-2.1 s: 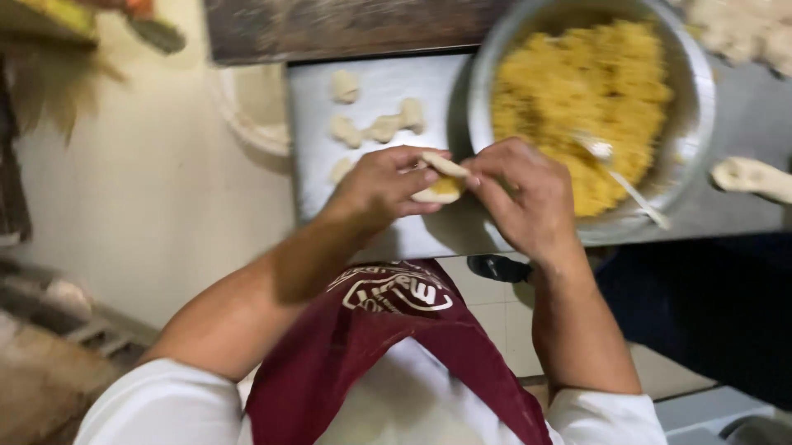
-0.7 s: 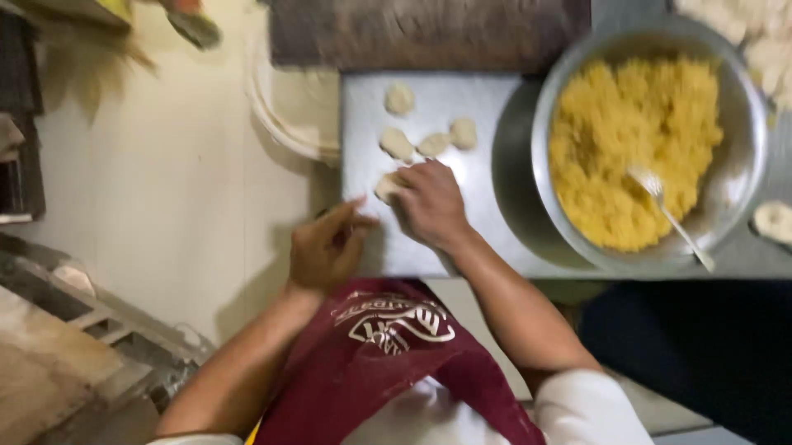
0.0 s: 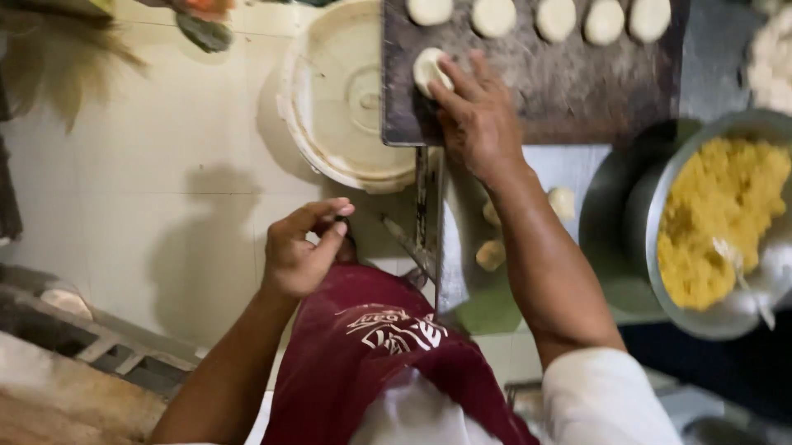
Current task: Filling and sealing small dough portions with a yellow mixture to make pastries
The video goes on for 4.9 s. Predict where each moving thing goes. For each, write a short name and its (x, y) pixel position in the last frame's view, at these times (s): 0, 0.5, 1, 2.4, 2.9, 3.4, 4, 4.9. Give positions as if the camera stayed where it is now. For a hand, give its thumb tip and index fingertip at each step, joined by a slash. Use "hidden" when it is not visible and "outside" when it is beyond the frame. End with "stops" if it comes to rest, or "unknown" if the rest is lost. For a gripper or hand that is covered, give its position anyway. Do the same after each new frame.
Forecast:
metal fork: (744, 282) (744, 282) (744, 282) (668, 266) (722, 296) (734, 290) (737, 275) (737, 275)
small pale dough portion: (561, 204) (563, 218) (569, 277) (542, 270) (612, 253) (728, 257) (620, 269) (558, 291)
left hand: (341, 232)/(348, 212) (504, 281)/(521, 275) (550, 310)/(557, 296) (546, 270)/(542, 248) (619, 257)/(603, 234) (727, 239)/(717, 236) (614, 293)/(608, 219) (548, 279)/(573, 257)
right hand: (467, 98)/(462, 76) (559, 226)/(572, 216) (603, 293)/(595, 271) (693, 296)/(682, 291) (735, 321)/(738, 306) (767, 327)/(768, 315) (628, 299)/(642, 280) (559, 293)/(569, 263)

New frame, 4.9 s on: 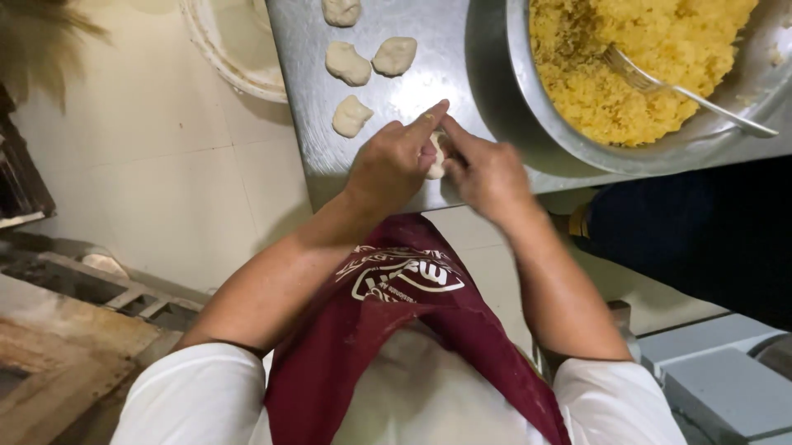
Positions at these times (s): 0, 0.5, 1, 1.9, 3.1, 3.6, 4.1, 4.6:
metal fork: (684, 93) (684, 93) (684, 93) (684, 93) (684, 93) (660, 91) (591, 123) (623, 129)
small pale dough portion: (436, 155) (430, 150) (422, 143) outside stops
small pale dough portion: (395, 56) (395, 56) (395, 56) (387, 71) (424, 156) (410, 154) (400, 137) (464, 77)
left hand: (425, 143)/(443, 106) (431, 174)/(437, 118) (299, 152)/(291, 117) (247, 116)/(247, 110) (419, 157)/(424, 118) (403, 147)/(410, 127) (388, 163)/(415, 129) (460, 77)/(456, 65)
right hand: (452, 162)/(445, 117) (450, 142)/(441, 119) (437, 107)/(439, 75) (395, 82)/(401, 60) (584, 116)/(590, 107) (710, 124)/(684, 92) (631, 173)/(605, 133) (643, 158)/(617, 134)

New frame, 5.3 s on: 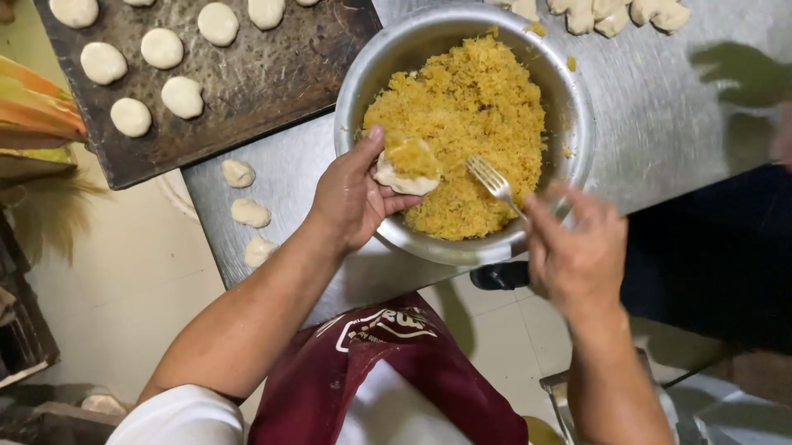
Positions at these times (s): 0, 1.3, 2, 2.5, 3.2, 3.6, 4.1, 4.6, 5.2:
metal fork: (511, 204) (524, 189) stops
small pale dough portion: (407, 167) (422, 147) (428, 139) (440, 175) (346, 245) (328, 250) (337, 234) (350, 223) (344, 236)
left hand: (380, 133)/(404, 142) (401, 144)/(401, 131) (420, 170)/(407, 110) (429, 191)/(424, 169) (330, 245)/(333, 241) (310, 246)/(308, 212) (314, 253)/(291, 189) (314, 245)/(313, 196) (262, 296)/(260, 269)
right hand: (530, 215)/(521, 195) (447, 139)/(446, 125) (436, 164)/(431, 130) (448, 176)/(448, 164) (336, 256)/(333, 234) (330, 247)/(316, 211) (338, 245)/(321, 216) (358, 234)/(354, 212) (248, 223)/(257, 211)

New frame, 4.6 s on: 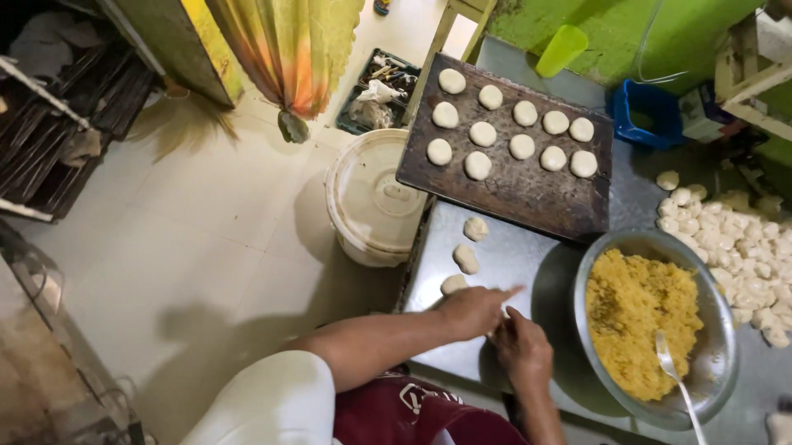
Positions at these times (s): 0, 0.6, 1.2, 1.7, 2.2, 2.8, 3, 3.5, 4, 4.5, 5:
metal fork: (679, 384) (679, 384) (679, 384) (679, 384) (679, 384) (679, 384) (679, 384) (665, 376) (637, 388) (622, 380) (633, 353)
small pale dough portion: (504, 314) (508, 321) (513, 330) (511, 179) stops
small pale dough portion: (475, 229) (475, 229) (475, 229) (476, 217) (495, 317) (498, 324) (500, 321) (514, 342) (502, 308) (516, 266) (647, 337)
left hand: (499, 314)/(526, 282) (454, 323)/(469, 303) (433, 241)/(444, 232) (416, 232)/(428, 226) (469, 335)/(485, 320) (480, 369)/(496, 333) (488, 357)/(498, 327) (497, 337)/(493, 326) (492, 312)/(494, 316) (515, 258)/(504, 266) (626, 338)/(632, 328)
right hand: (502, 326)/(510, 308) (487, 269)/(485, 263) (510, 327)/(519, 318) (478, 225)/(479, 216) (501, 325)/(507, 308) (550, 308)/(534, 300) (527, 339)/(512, 331) (672, 400)/(673, 397) (675, 431)/(670, 434) (646, 397)/(638, 381) (666, 393)/(664, 379)

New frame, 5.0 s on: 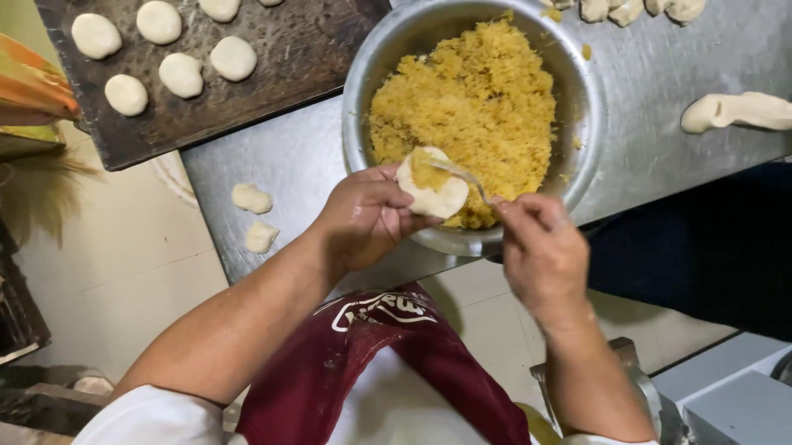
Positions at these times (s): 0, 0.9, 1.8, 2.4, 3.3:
metal fork: (473, 183) (531, 194) stops
small pale dough portion: (432, 183) (281, 240) (334, 282) (325, 291) (275, 251)
left hand: (414, 199)/(435, 168) (321, 259)/(329, 191) (354, 273)/(351, 267) (330, 269)/(339, 247) (120, 208)/(122, 193)
right hand: (508, 216)/(495, 205) (336, 252)/(332, 229) (364, 276)/(356, 273) (359, 283)/(344, 251) (307, 266)/(315, 245)

